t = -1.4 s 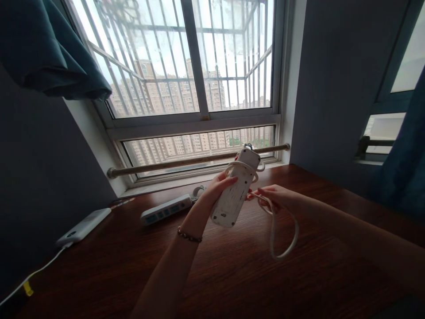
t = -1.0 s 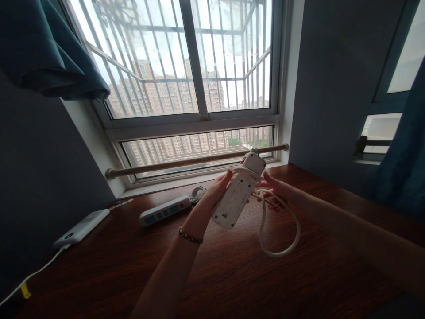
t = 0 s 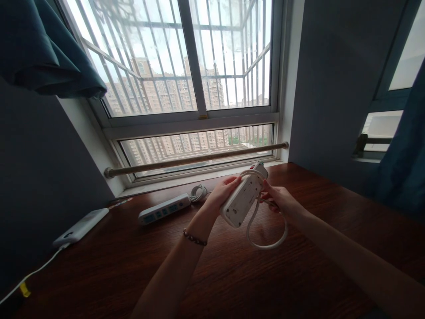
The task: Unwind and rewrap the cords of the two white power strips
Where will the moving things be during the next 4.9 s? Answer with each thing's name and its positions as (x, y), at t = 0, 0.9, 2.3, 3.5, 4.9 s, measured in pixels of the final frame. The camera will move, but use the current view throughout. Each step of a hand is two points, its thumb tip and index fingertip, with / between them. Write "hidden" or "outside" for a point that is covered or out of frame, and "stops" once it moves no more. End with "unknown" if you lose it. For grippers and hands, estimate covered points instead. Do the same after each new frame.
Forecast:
white power strip with cream cord: (244, 195) (221, 185) (207, 160) (183, 147) (181, 162)
left hand: (244, 177)/(247, 180) (216, 166)/(212, 176) (205, 165)/(207, 158) (194, 162)/(164, 143) (185, 161)/(182, 160)
right hand: (261, 182)/(257, 194) (226, 175)/(230, 182) (245, 169)/(244, 169) (314, 148)/(322, 137) (301, 141)/(305, 144)

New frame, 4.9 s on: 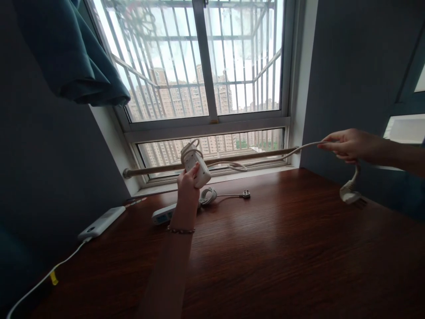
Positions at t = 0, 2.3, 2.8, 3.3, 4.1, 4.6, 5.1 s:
white power strip with cream cord: (195, 165) (234, 198) (237, 249) (189, 155) (219, 186) (267, 218) (224, 161)
left hand: (199, 164)/(196, 163) (222, 210)/(234, 190) (205, 239)/(234, 217) (183, 174)/(200, 159) (225, 188)/(224, 191) (241, 230)/(249, 208) (218, 166)/(215, 163)

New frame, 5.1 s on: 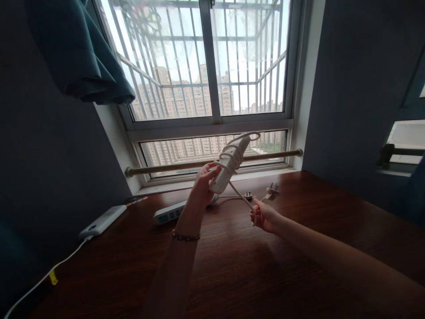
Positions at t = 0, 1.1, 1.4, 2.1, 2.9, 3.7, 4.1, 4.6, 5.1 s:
white power strip with cream cord: (230, 163) (246, 199) (270, 209) (272, 182) (255, 184) (264, 198) (260, 183) (271, 200) (312, 206)
left hand: (223, 168)/(219, 165) (247, 198)/(238, 189) (264, 215)/(259, 198) (255, 189)/(254, 185) (253, 187)/(262, 190) (263, 195)/(274, 203) (256, 190)/(260, 193) (275, 216)/(269, 215) (302, 244)/(294, 225)

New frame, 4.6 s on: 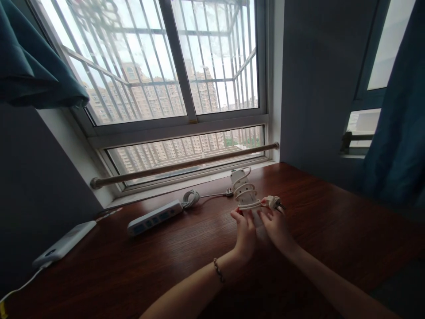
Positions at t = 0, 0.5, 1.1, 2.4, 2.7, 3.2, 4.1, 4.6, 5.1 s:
white power strip with cream cord: (246, 194) (283, 195) (337, 196) (341, 194) (338, 193) (311, 185) stops
left hand: (248, 210)/(243, 209) (272, 232)/(266, 215) (277, 240)/(276, 222) (278, 244)/(279, 225) (280, 246)/(281, 227) (273, 232)/(274, 212) (162, 219)/(155, 207) (159, 221)/(149, 212) (154, 221)/(151, 216)
right hand: (260, 209)/(260, 204) (299, 203)/(304, 198) (356, 198)/(358, 193) (362, 196)/(357, 191) (364, 195)/(359, 191) (283, 210)/(276, 205) (244, 223)/(240, 222) (242, 225)/(240, 228) (217, 205)/(217, 205)

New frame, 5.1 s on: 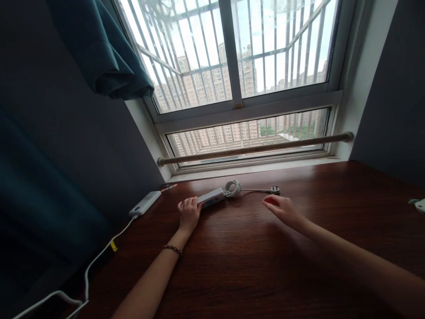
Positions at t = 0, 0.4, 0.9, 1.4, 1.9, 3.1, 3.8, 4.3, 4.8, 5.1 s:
white power strip with blue sockets: (205, 201) (203, 202) (230, 219) (278, 230) (375, 241) (234, 186) (285, 201) (280, 204) (262, 207) (267, 202)
left hand: (202, 203)/(198, 198) (201, 203)/(199, 198) (218, 208)/(224, 207) (244, 219)/(248, 214) (259, 181)/(253, 170) (220, 143)/(221, 151) (267, 157)/(269, 155) (272, 155)/(268, 166) (243, 145)/(245, 153) (256, 150)/(248, 166)
right hand: (265, 203)/(264, 203) (232, 190)/(240, 189) (259, 193)/(270, 187) (288, 184)/(293, 172) (299, 177)/(299, 162) (274, 174)/(271, 183) (296, 172)/(284, 166) (285, 161)/(284, 160) (295, 154)/(292, 150) (291, 161)/(287, 155)

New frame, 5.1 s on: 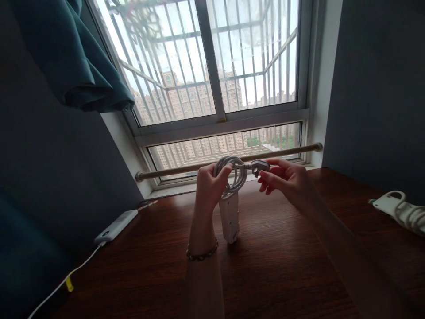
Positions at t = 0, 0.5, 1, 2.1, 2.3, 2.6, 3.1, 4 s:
white power strip with blue sockets: (230, 214) (227, 224) (233, 232) (257, 207) (262, 209) (267, 209) (265, 212) (262, 197)
left hand: (232, 164)/(225, 178) (237, 172)/(231, 181) (264, 177)/(255, 160) (256, 168)/(256, 182) (252, 163)/(255, 176) (255, 173)/(253, 186) (230, 165)/(230, 166) (290, 223)/(290, 227)
right hand: (261, 173)/(260, 167) (243, 189)/(240, 179) (252, 183)/(254, 190) (271, 172)/(266, 165) unknown

